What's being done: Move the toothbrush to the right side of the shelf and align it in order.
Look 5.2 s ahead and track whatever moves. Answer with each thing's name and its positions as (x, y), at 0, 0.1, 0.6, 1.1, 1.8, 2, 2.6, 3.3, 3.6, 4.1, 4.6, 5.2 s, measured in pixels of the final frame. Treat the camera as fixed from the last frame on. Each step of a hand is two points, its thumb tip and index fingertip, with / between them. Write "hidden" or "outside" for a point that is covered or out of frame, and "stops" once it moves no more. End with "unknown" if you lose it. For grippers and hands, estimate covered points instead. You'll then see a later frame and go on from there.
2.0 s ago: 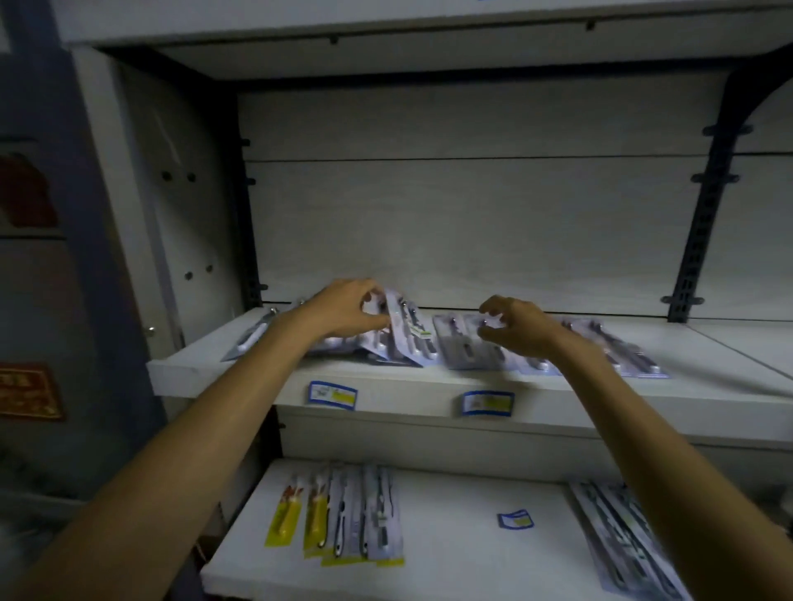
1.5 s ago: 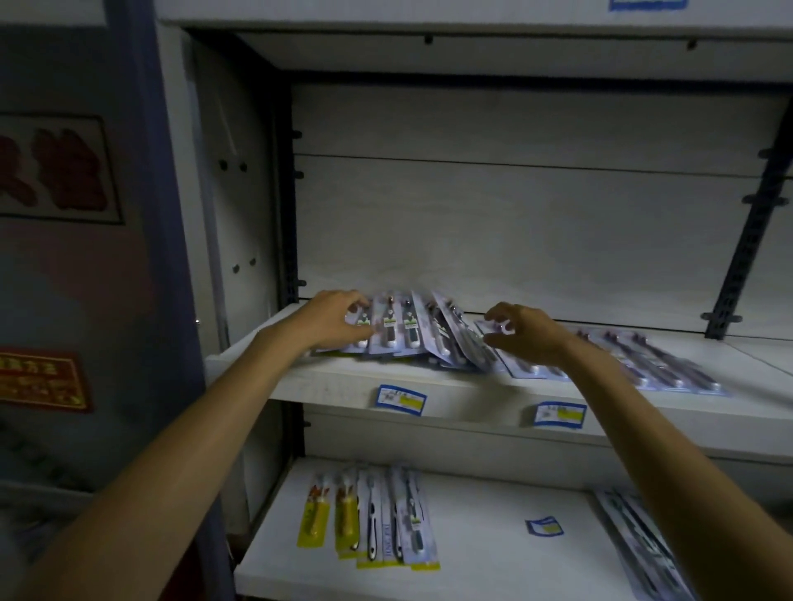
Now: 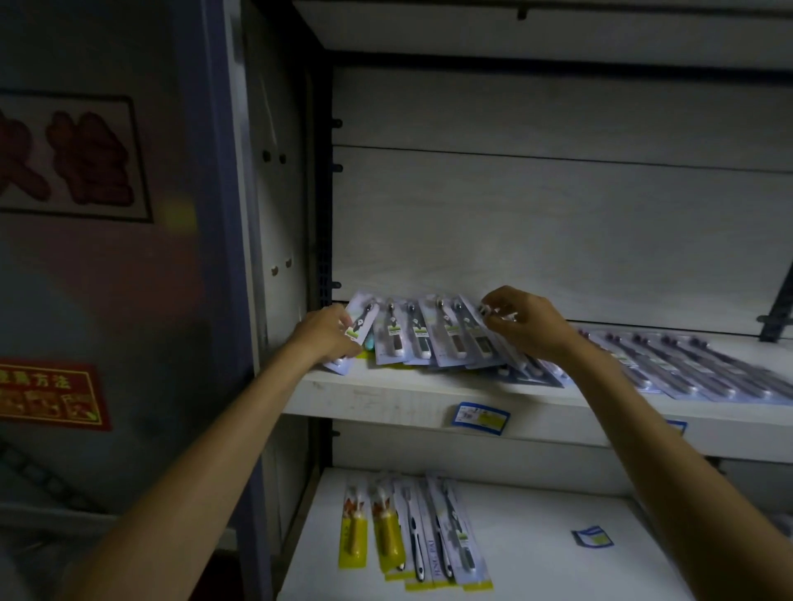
toothbrush in lavender pack: (353, 328) (348, 327) (351, 280) (350, 286) (343, 286) (344, 285) (385, 276) (617, 300) (673, 305) (769, 310) outside outside
toothbrush in lavender pack: (393, 331) (393, 331) (393, 331) (390, 333) (391, 328) (392, 317) (516, 282) (738, 322) outside outside outside outside
left hand: (360, 351)/(352, 328) (353, 351)/(351, 322) (362, 320)/(351, 291) (362, 323)/(352, 294) (356, 317)/(346, 291) (359, 317)/(348, 292) (399, 317)/(388, 288) (633, 357)/(618, 322) (693, 360)/(677, 326) outside/(778, 335) outside outside
right hand: (486, 316)/(484, 301) (482, 316)/(480, 299) (407, 324)/(412, 309) (386, 340)/(407, 322) (381, 330)/(405, 311) (387, 322)/(398, 299) (515, 305)/(527, 291) (742, 354)/(747, 335) outside outside outside outside

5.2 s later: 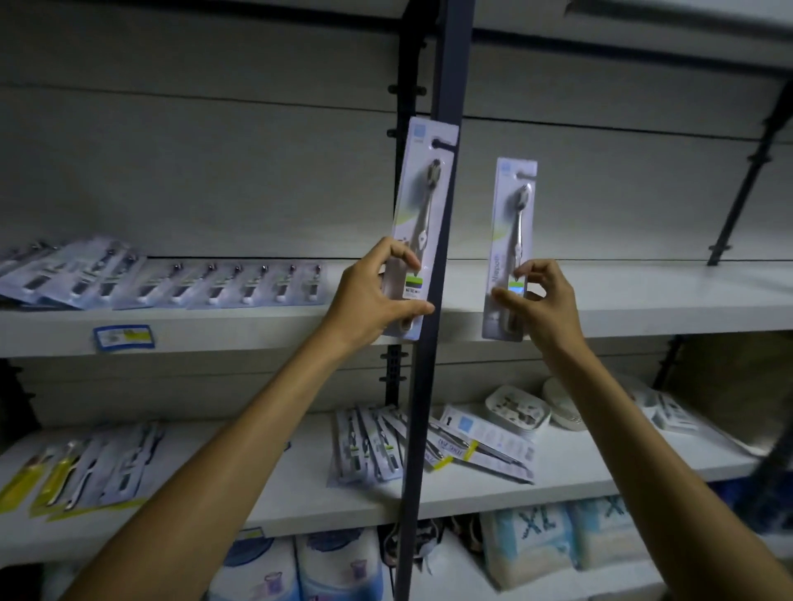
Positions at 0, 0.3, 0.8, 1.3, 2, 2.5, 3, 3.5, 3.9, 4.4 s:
toothbrush in lavender pack: (418, 229) (475, 233) (489, 252) (470, 279) stops
toothbrush in lavender pack: (511, 249) (540, 251) (573, 253) (539, 256) (512, 274) (500, 280) stops
left hand: (433, 306)/(414, 268) (492, 304)/(472, 267) (526, 281)/(505, 258) (499, 279)/(479, 271) (479, 273)/(457, 263) (483, 282)/(464, 268) (499, 285)/(478, 272) (523, 298)/(502, 280) (517, 317)/(501, 294) (450, 342)/(437, 315)
right hand: (496, 288)/(517, 275) (531, 283)/(550, 271) (585, 260)/(579, 258) (549, 259)/(542, 256) (517, 268)/(513, 269) (503, 277)/(499, 268) (543, 290)/(534, 270) (564, 301)/(554, 279) (542, 312)/(533, 285) (486, 333)/(484, 301)

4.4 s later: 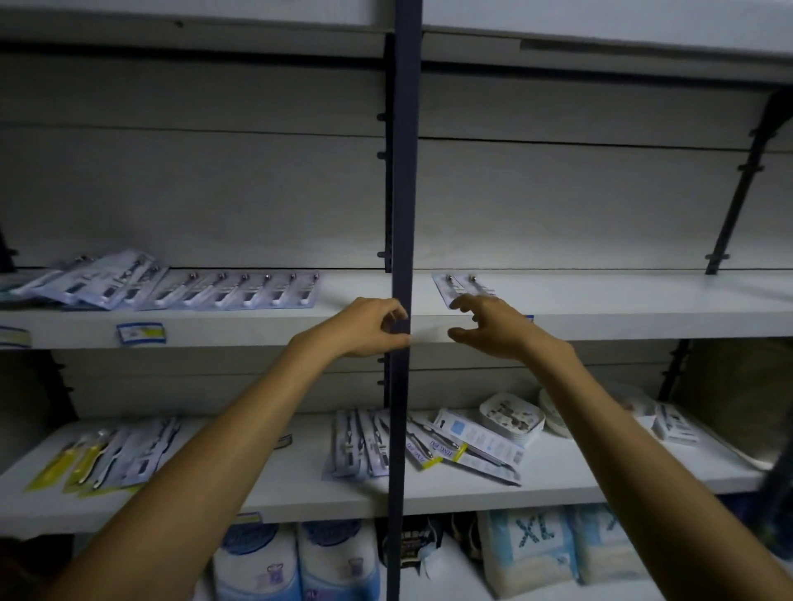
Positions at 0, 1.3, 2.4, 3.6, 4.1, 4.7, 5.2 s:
toothbrush in lavender pack: hidden hidden hidden (37, 267) (11, 243) (7, 236) (3, 236)
left hand: (411, 338)/(405, 316) (90, 334)/(99, 308) outside (43, 277)/(41, 263) (17, 265)/(19, 241) (22, 269)/(9, 243) (21, 270)/(5, 243)
right hand: (446, 331)/(448, 303) (177, 327)/(194, 298) (99, 289)/(114, 267) (124, 282)/(139, 267) (120, 280)/(138, 267) (98, 275)/(129, 291) (95, 277)/(116, 292)

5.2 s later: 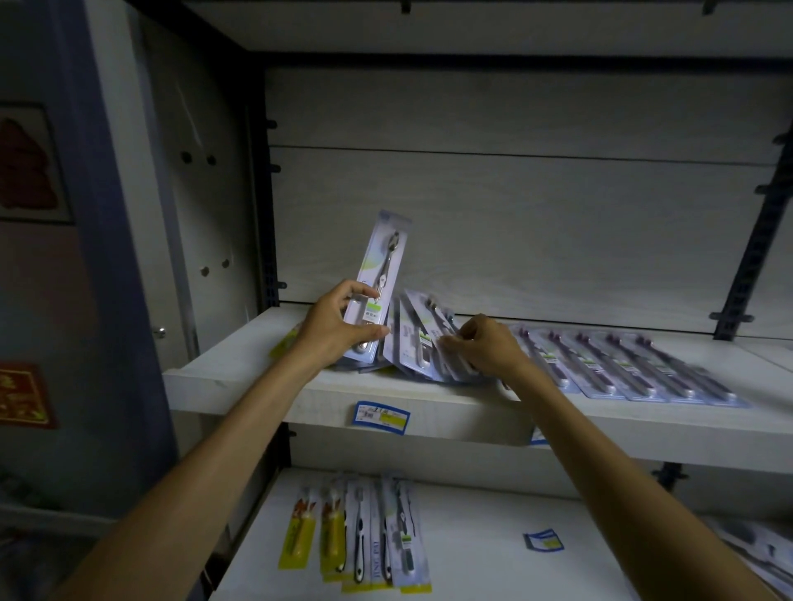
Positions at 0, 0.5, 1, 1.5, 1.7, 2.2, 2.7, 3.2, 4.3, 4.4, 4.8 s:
toothbrush in lavender pack: (377, 286) (363, 282) (426, 280) (669, 318) (755, 332) outside outside outside outside outside outside
toothbrush in lavender pack: (449, 333) (450, 313) (531, 314) (787, 347) outside outside outside outside outside outside outside
left hand: (390, 329)/(378, 294) (380, 327)/(366, 291) (440, 332)/(426, 296) (679, 384)/(652, 341) (767, 406)/(736, 361) outside outside outside outside outside outside
right hand: (440, 336)/(462, 357) (453, 314)/(458, 302) (526, 329)/(533, 311) (789, 364)/outside outside outside outside outside outside outside outside

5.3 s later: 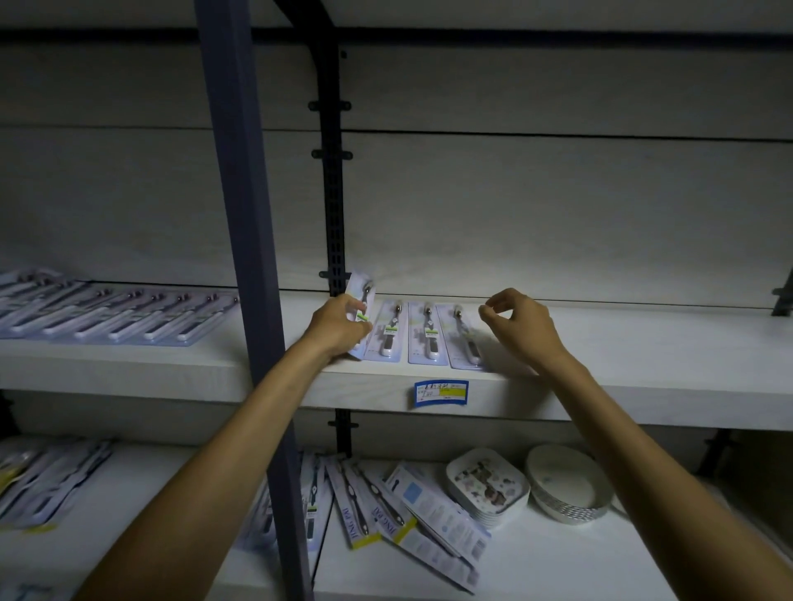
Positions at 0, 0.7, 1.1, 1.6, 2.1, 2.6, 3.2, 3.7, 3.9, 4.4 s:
left hand: (367, 322)/(365, 306) (398, 321)/(391, 296) (415, 339)/(408, 306) (387, 369)/(386, 325) (308, 428)/(327, 371) (197, 469)/(222, 408) outside outside outside outside
right hand: (482, 304)/(487, 303) (486, 322)/(487, 311) (469, 338)/(469, 317) (430, 348)/(436, 320) (374, 410)/(392, 371) (286, 443)/(310, 395) (48, 428)/(91, 387) outside outside outside

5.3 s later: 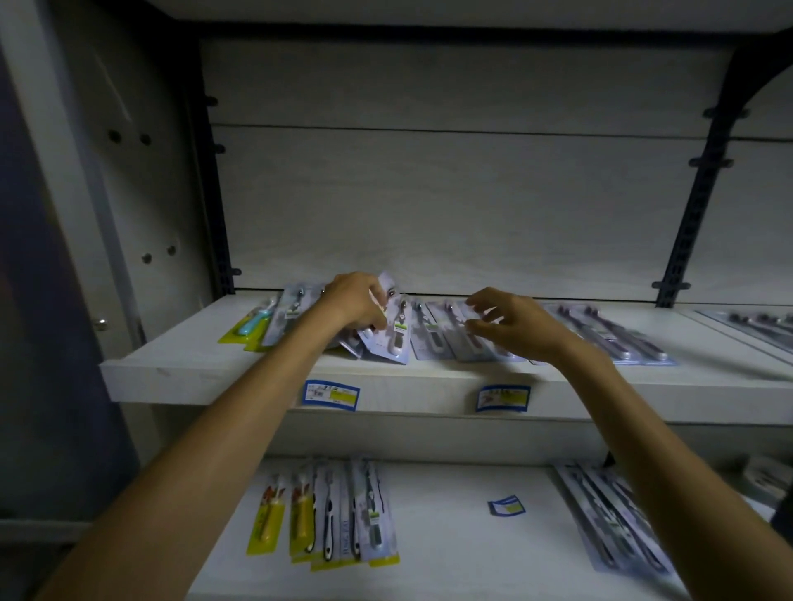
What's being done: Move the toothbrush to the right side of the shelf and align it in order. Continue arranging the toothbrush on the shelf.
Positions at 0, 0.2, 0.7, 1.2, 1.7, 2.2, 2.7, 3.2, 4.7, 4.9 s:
toothbrush in lavender pack: (372, 310) (367, 309) (330, 260) (303, 271) (295, 274) (394, 267) (603, 288) (681, 307) outside outside
toothbrush in lavender pack: (398, 328) (398, 328) (398, 328) (387, 325) (404, 302) (509, 290) (732, 296) outside outside outside
left hand: (384, 325)/(386, 302) (378, 318)/(377, 287) (344, 305)/(334, 274) (317, 319)/(308, 285) (310, 321)/(301, 287) (403, 323)/(395, 289) (613, 347)/(600, 312) (699, 371)/(674, 333) outside outside
right hand: (467, 321)/(466, 301) (464, 322)/(462, 302) (409, 323)/(416, 310) (383, 325)/(412, 330) (418, 307)/(425, 293) (504, 315)/(517, 298) (709, 334)/(729, 316) outside outside outside

